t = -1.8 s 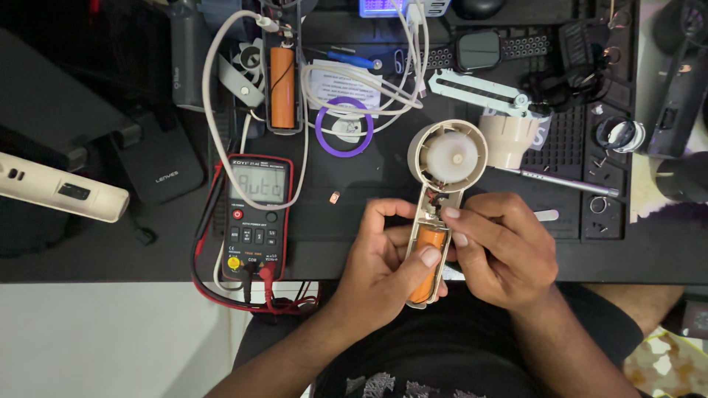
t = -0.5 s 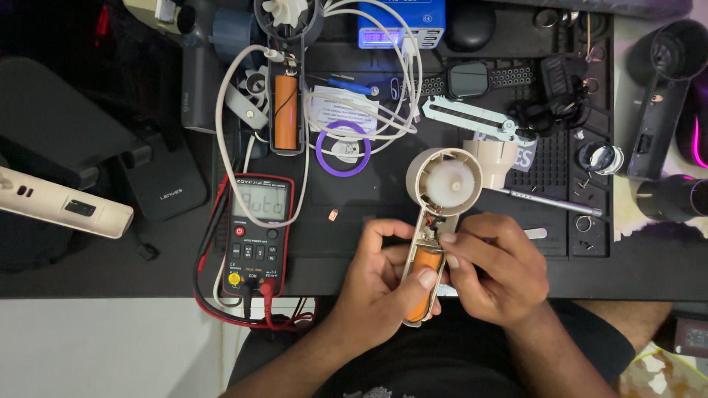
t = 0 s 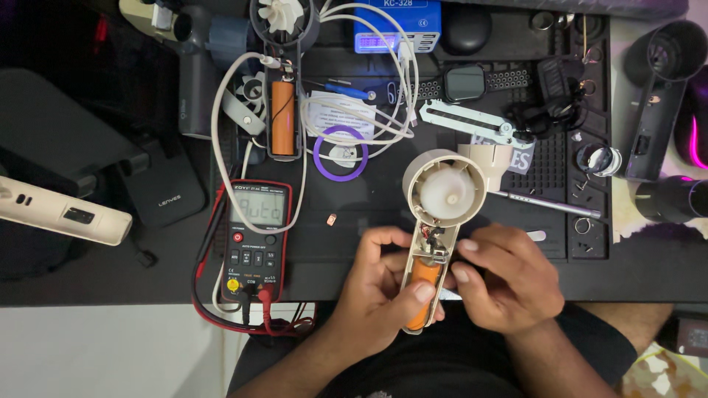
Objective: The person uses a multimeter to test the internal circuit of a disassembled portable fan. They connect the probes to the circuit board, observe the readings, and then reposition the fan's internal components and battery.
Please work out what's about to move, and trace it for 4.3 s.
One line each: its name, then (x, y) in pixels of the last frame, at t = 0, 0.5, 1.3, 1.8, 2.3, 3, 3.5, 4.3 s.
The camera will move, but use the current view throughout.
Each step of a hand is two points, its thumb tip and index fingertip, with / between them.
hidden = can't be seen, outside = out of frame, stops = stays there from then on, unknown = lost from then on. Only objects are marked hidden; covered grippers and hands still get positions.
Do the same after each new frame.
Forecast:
left hand: (427, 286)/(413, 243) (426, 290)/(412, 248) (427, 276)/(411, 238) (435, 264)/(419, 226) (432, 267)/(416, 227) (436, 271)/(418, 222) (436, 271)/(418, 224) (439, 275)/(423, 227)
right hand: (456, 258)/(469, 243) (448, 263)/(463, 247) (453, 255)/(462, 241) (460, 249)/(471, 238) (454, 246)/(468, 235) (459, 245)/(472, 237) (473, 206)/(466, 184) (463, 212)/(497, 176)

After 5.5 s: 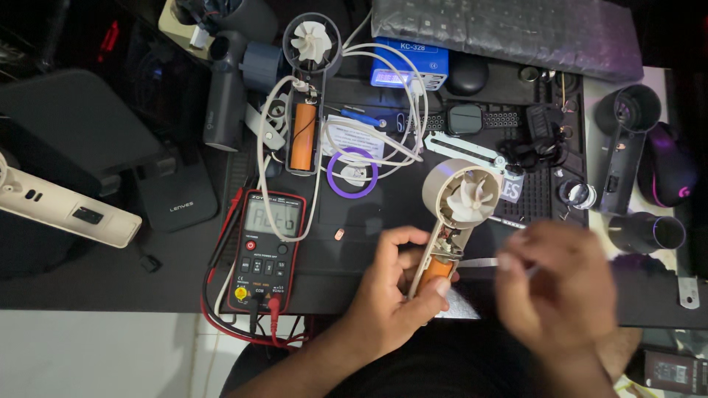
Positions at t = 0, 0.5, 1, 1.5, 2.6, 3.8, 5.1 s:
opened beige handheld fan with orange battery: (447, 235) (448, 237) (446, 236) (439, 233) (454, 254) (454, 247) (438, 238)
left hand: (443, 289)/(427, 242) (443, 288)/(424, 240) (440, 283)/(424, 241) (435, 276)/(421, 237) (438, 301)/(429, 255) (440, 292)/(429, 248) (430, 284)/(416, 242)
right hand: (504, 246)/(524, 245) (458, 263)/(462, 254) (455, 264)/(462, 252) (476, 257)/(486, 250) (555, 188)/(482, 167) (453, 271)/(468, 266) (468, 213)/(506, 164)

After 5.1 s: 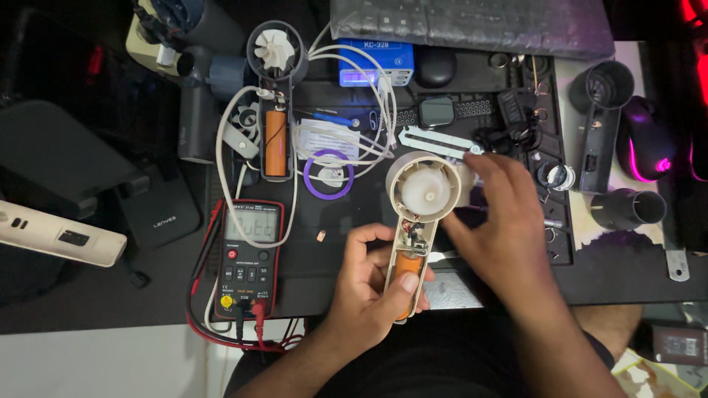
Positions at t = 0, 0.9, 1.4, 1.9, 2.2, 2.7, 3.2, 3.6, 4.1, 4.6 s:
beige cylindrical fan nozzle: (466, 184) (501, 195) (523, 207) (548, 215) (545, 211) (541, 202) (520, 209) (525, 209) (513, 209) (512, 217)
right hand: (443, 204)/(472, 154) (498, 230)/(523, 198) (550, 231)/(557, 187) (556, 231)/(558, 188) (556, 225)/(543, 181) (547, 219)/(516, 190) (551, 224)/(508, 204) (554, 211)/(536, 175) (542, 231)/(544, 193) (561, 229)/(554, 204)

